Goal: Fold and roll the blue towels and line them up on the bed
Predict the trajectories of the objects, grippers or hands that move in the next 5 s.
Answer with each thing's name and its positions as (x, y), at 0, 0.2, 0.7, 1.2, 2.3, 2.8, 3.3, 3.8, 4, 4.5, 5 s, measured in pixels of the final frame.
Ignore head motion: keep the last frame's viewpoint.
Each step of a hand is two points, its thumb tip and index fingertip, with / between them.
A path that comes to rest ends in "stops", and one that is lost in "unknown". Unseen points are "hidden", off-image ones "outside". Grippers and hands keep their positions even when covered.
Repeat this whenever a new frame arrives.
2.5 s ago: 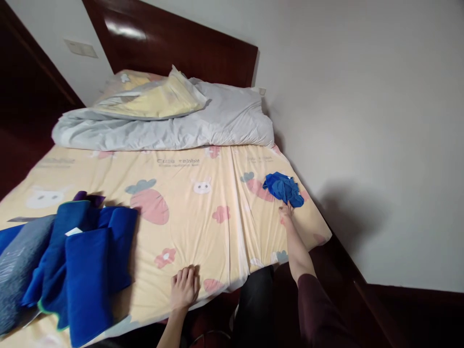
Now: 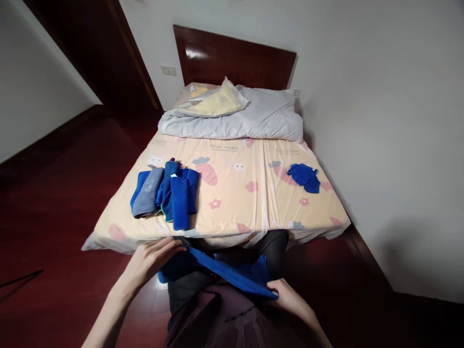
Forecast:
blue towel: (225, 272) (222, 271) (237, 244) (250, 229) (260, 224) (259, 177) (253, 194) (253, 202) stops
left hand: (181, 249)/(182, 247) (170, 252)/(168, 250) (160, 234)/(169, 230) (159, 228)/(174, 218) (185, 202)/(187, 201) (194, 163)/(203, 163) (202, 209)/(208, 208) (197, 221)/(202, 222) (197, 225)/(203, 226) (230, 207)/(233, 199) (228, 208)/(232, 201)
right hand: (267, 306)/(273, 303) (273, 290)/(279, 293) (306, 242)/(307, 243) (331, 230)/(329, 232) (351, 207)/(350, 210) (334, 174)/(333, 171) (308, 206)/(306, 206) (308, 220)/(304, 220) (308, 224)/(303, 222) (241, 197)/(238, 188) (241, 207)/(237, 200)

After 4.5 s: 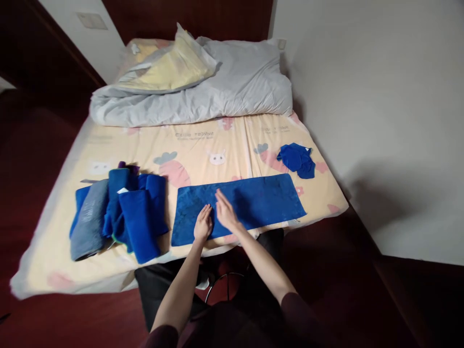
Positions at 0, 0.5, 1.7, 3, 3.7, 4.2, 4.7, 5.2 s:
left hand: (210, 215)/(213, 205) (209, 216)/(213, 207) (208, 216)/(212, 207) (202, 197)/(202, 188) (192, 195)/(187, 185) stops
right hand: (220, 205)/(216, 194) (225, 213)/(217, 205) (291, 200)/(290, 193) (290, 200)/(290, 191) (290, 200)/(289, 191) (231, 202)/(226, 191) (253, 191)/(248, 183) (283, 181)/(283, 173)

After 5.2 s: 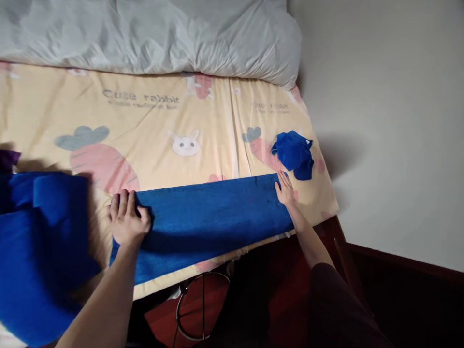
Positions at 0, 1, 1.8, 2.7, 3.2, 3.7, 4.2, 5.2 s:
blue towel: (210, 221) (210, 221) (210, 221) (220, 220) (221, 219) (223, 223) (233, 233) hidden
left hand: (144, 209)/(134, 192) (137, 311)/(120, 292) (142, 318)/(128, 297) (226, 193)/(229, 186) (228, 183)/(228, 180) (228, 182)/(228, 178) (232, 182)/(235, 177) unknown
right hand: (277, 184)/(278, 174) (293, 235)/(297, 221) (234, 280)/(232, 258) (236, 249)/(229, 246) (234, 249)/(228, 245) (236, 257)/(229, 253) unknown

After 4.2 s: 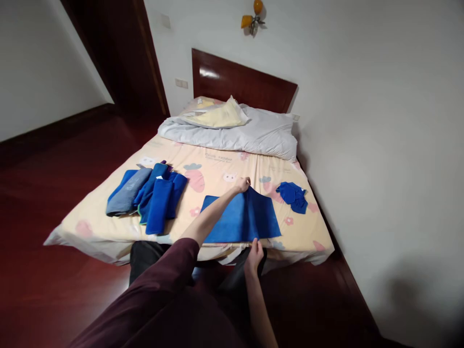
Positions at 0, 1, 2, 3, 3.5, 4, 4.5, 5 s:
blue towel: (243, 215) (258, 188) (220, 184) (215, 210) (216, 211) (214, 218) stops
left hand: (249, 185)/(250, 185) (230, 149)/(228, 147) (201, 152)/(197, 152) (186, 227)/(185, 226) (185, 233)/(185, 231) (184, 236)/(182, 236) (194, 213)/(192, 213) (200, 194)/(198, 195)

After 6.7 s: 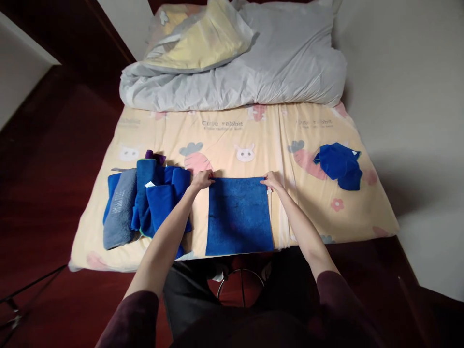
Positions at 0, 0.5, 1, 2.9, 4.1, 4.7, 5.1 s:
blue towel: (239, 216) (239, 205) (239, 205) (238, 214) (236, 216) stops
left hand: (214, 180)/(213, 177) (226, 184)/(222, 173) (227, 216)/(224, 202) (211, 249)/(209, 250) (207, 241)/(205, 236) stops
right hand: (261, 182)/(261, 180) (247, 183)/(250, 172) (255, 206)/(257, 194) (270, 242)/(269, 244) (267, 240)/(268, 236) (266, 235)/(269, 236) (267, 235)/(268, 237)

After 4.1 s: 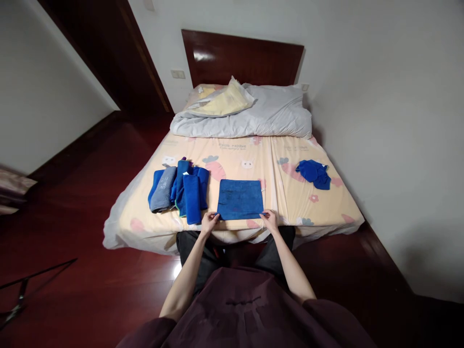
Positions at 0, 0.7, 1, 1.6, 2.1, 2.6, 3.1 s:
left hand: (219, 214)/(217, 213) (218, 214)/(217, 214) (219, 214)/(218, 216) (218, 213)/(217, 215) (221, 217)/(222, 211) (222, 223)/(226, 213) (219, 222)/(225, 219)

